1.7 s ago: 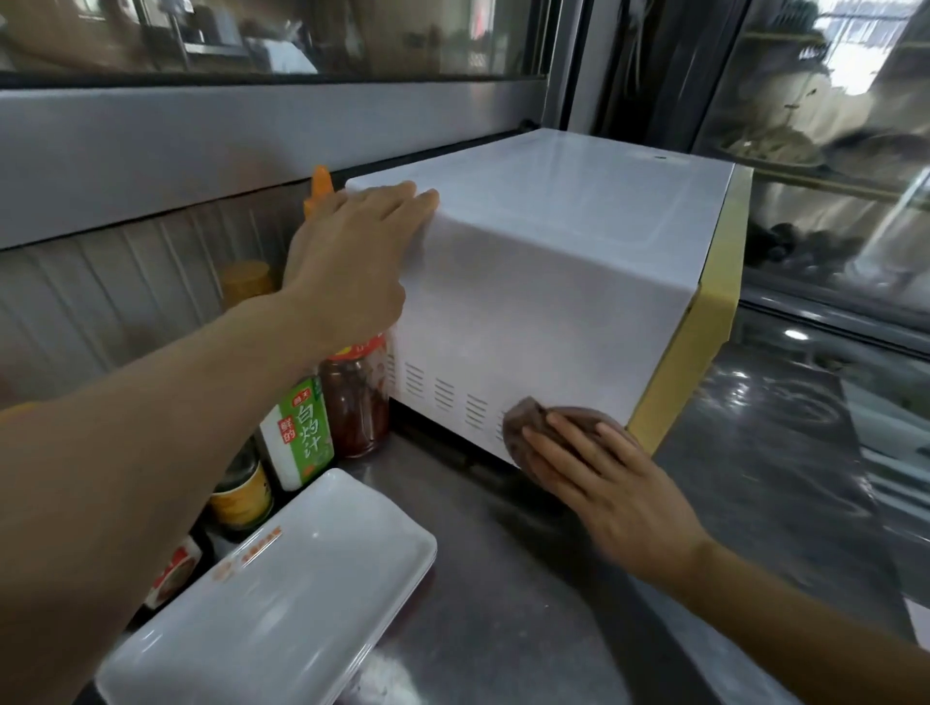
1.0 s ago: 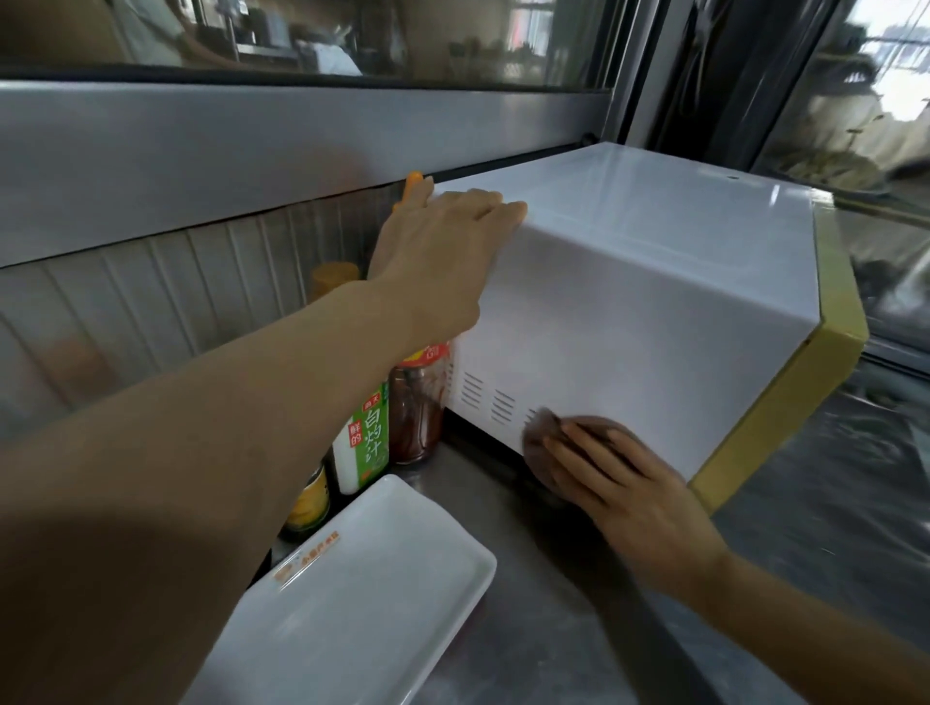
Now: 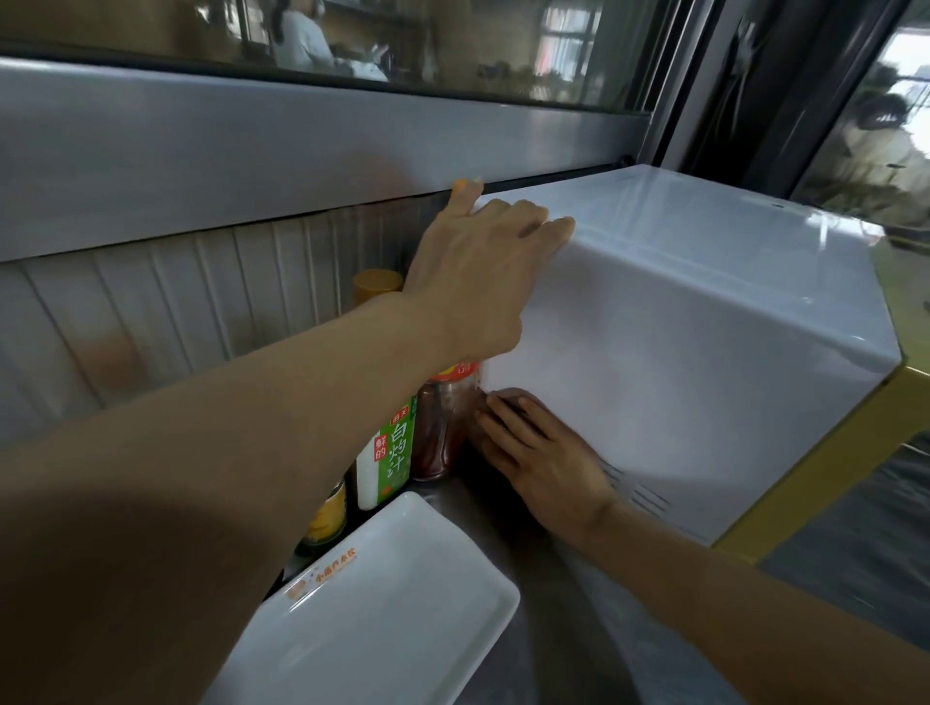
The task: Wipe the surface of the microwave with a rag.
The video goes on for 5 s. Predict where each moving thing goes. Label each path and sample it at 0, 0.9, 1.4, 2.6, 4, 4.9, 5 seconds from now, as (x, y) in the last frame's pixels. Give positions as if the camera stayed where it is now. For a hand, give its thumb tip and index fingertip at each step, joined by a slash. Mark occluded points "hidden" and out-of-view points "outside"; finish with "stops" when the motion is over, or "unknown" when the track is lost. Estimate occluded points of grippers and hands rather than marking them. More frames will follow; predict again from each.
brown rag: (491, 408) (521, 342) (558, 426) (640, 524) (728, 562) (512, 500) (528, 501)
left hand: (511, 295)/(568, 205) (488, 266)/(556, 212) (506, 285)/(556, 212) (519, 303)/(551, 220) (596, 358)/(693, 246) (553, 353)/(675, 249) (556, 355)/(677, 249)
right hand: (508, 468)/(472, 426) (527, 412)/(487, 351) (593, 498)/(549, 433) (682, 596)/(645, 552) (668, 616)/(669, 542) (524, 542)/(511, 478) (538, 546)/(531, 485)

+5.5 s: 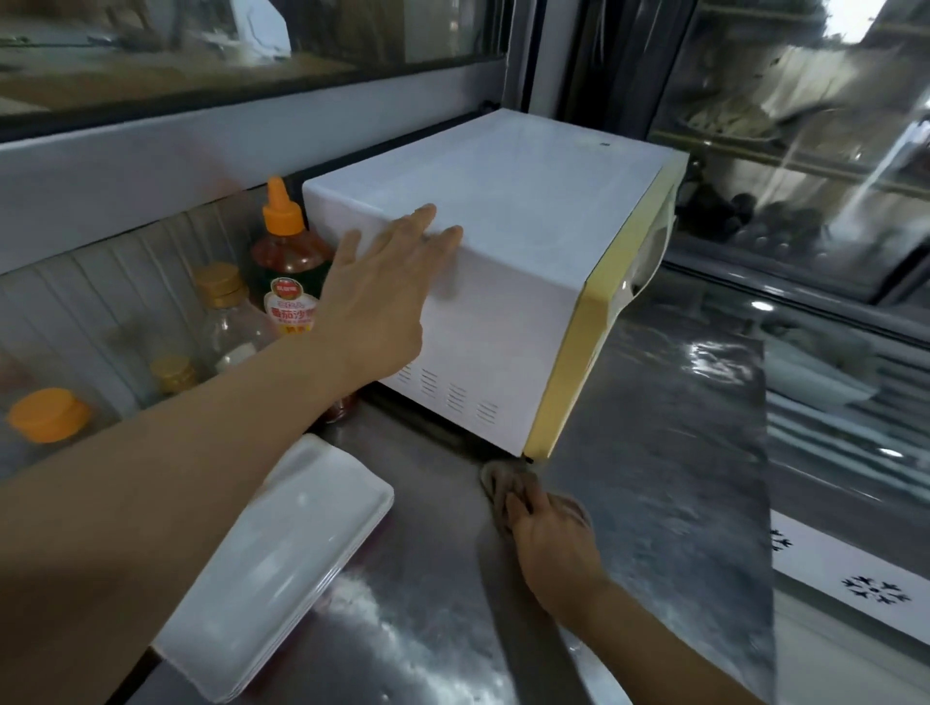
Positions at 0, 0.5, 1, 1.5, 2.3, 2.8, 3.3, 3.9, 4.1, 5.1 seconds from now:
brown rag: (514, 487) (561, 487) (678, 553) outside outside outside outside outside outside outside
left hand: (402, 315)/(456, 213) (490, 348)/(566, 252) (532, 365)/(606, 264) (766, 527)/(828, 387) outside outside/(900, 272) outside outside outside outside
right hand: (523, 517)/(510, 488) (547, 545)/(534, 483) (694, 545)/(656, 507) outside outside outside outside/(922, 184) outside outside outside

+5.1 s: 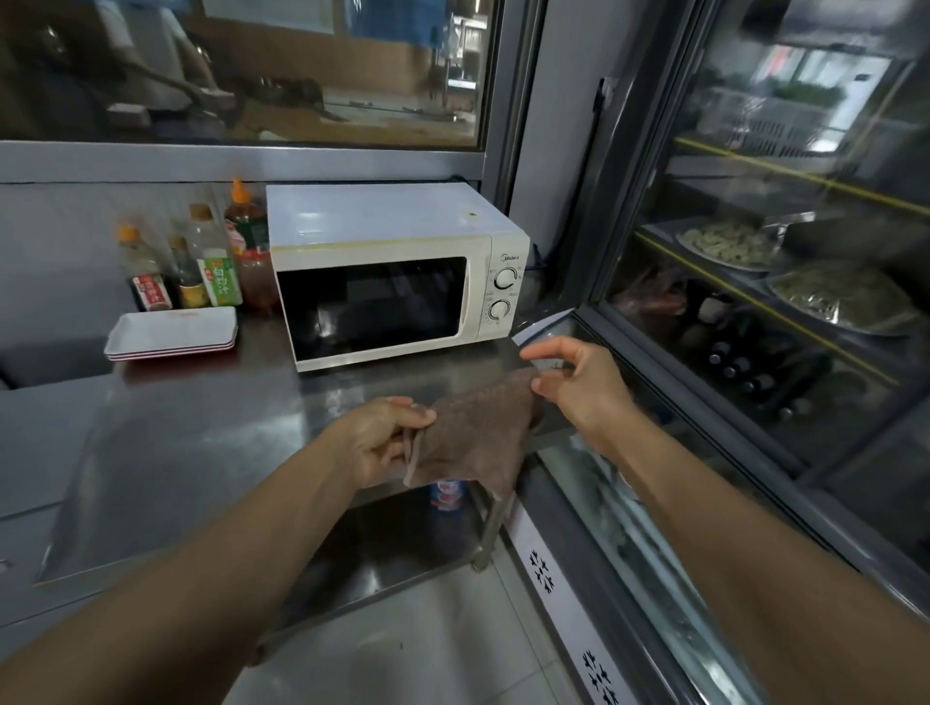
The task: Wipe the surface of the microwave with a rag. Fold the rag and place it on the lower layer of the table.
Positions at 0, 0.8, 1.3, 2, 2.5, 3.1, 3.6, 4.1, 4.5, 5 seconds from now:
brown rag: (475, 433) (549, 455) (542, 491) (491, 544) (469, 563) (450, 546) (445, 544) (457, 541) stops
left hand: (436, 426)/(422, 405) (497, 437)/(501, 443) (476, 458)/(494, 469) (470, 566)/(470, 542) (442, 554)/(441, 553) (432, 546)/(431, 533) (428, 557)/(429, 533) (437, 562)/(432, 550) (455, 562)/(455, 540) (511, 514)/(506, 490)
right hand: (534, 386)/(518, 360) (564, 435)/(553, 435) (549, 446)/(551, 444) (508, 534)/(504, 532) (485, 542)/(492, 534) (463, 543)/(461, 525) (456, 553)/(453, 532) (467, 573)/(469, 544) (495, 562)/(491, 530) (553, 511)/(552, 471)

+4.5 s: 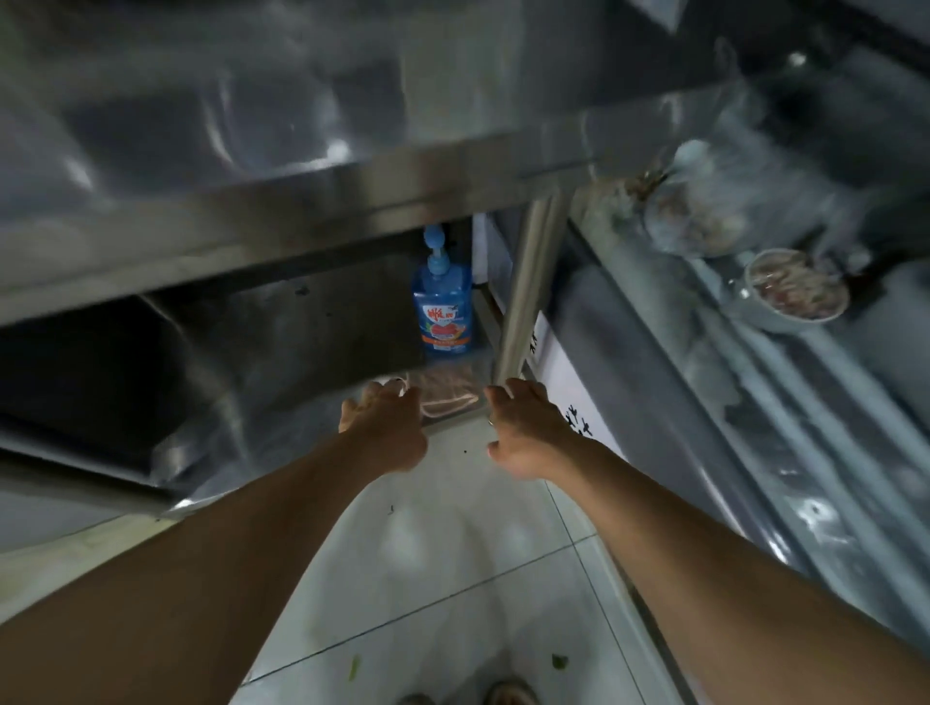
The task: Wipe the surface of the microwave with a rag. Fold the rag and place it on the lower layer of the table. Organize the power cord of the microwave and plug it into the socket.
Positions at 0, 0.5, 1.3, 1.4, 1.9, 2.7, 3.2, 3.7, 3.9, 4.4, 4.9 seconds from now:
left hand: (417, 431)/(423, 395) (470, 325)/(472, 255) unknown
right hand: (490, 434)/(488, 380) (640, 315)/(639, 192) unknown

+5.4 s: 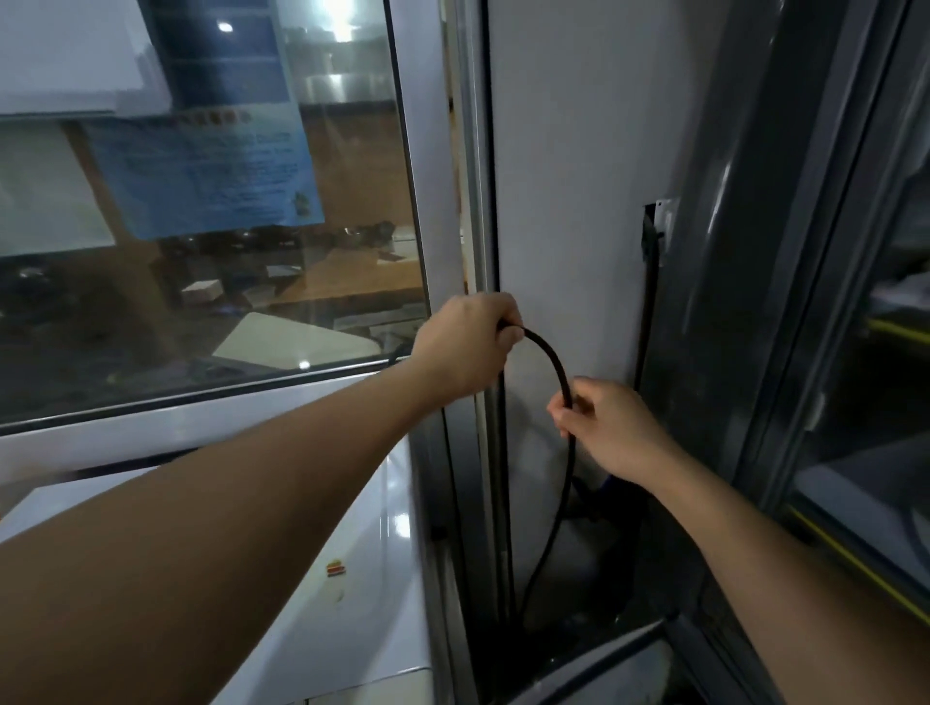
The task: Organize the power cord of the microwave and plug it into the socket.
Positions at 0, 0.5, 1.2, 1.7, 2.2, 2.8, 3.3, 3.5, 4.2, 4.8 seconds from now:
black microwave power cord: (559, 372) (607, 326) (678, 71) outside (754, 1) (739, 59) (597, 192) (595, 224) (496, 330) (452, 385)
left hand: (518, 318)/(517, 326) (540, 253)/(539, 258) (467, 181)/(456, 122) (601, 399)/(590, 354) (498, 301)/(466, 275) (505, 281)/(511, 277) (496, 294)/(502, 290) (478, 338)/(484, 347) (441, 352)/(441, 360) (440, 351)/(443, 353)
right hand: (550, 404)/(546, 417) (592, 354)/(588, 371) (677, 226)/(669, 252) (733, 98)/(743, 104) (779, 111)/(760, 130) (771, 181)/(754, 188) (643, 188)/(626, 209) (676, 212)/(649, 233) (535, 324)/(526, 337) (457, 376)/(478, 359)

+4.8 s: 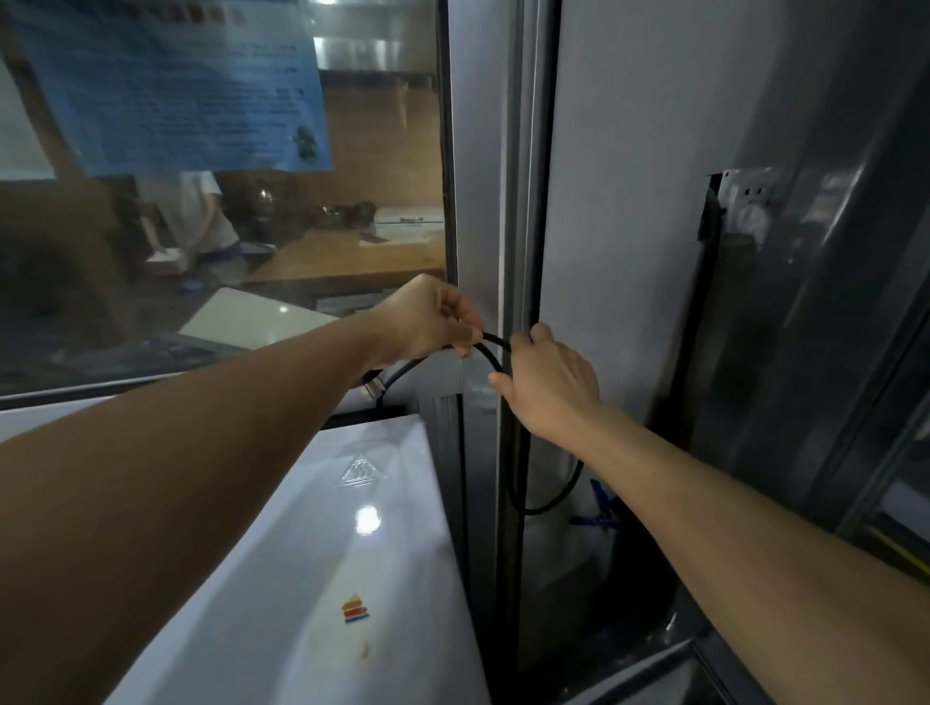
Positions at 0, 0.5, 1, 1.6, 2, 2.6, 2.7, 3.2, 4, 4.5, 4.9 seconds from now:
black microwave power cord: (506, 375) (523, 370) (511, 392) (507, 387) (496, 404) (472, 418) (474, 418) (473, 421) (463, 421) (454, 422) (467, 424)
left hand: (475, 334)/(477, 336) (433, 384)/(438, 381) (428, 379)/(432, 371) (427, 372)/(430, 359) (426, 376)/(436, 368) (414, 380)/(429, 378) (414, 381)/(429, 378) (396, 393)/(410, 380) (379, 400)/(396, 389) (371, 400)/(392, 390) (373, 396)/(393, 387)
right hand: (491, 365)/(513, 345) (528, 377)/(530, 396) (510, 403)/(515, 414) (510, 398)/(515, 407) (485, 425)/(485, 439) (469, 450)/(472, 464) (477, 443)/(481, 462) (487, 453)/(493, 470) (462, 456)/(461, 474) (449, 466)/(448, 483) (480, 467)/(474, 465)

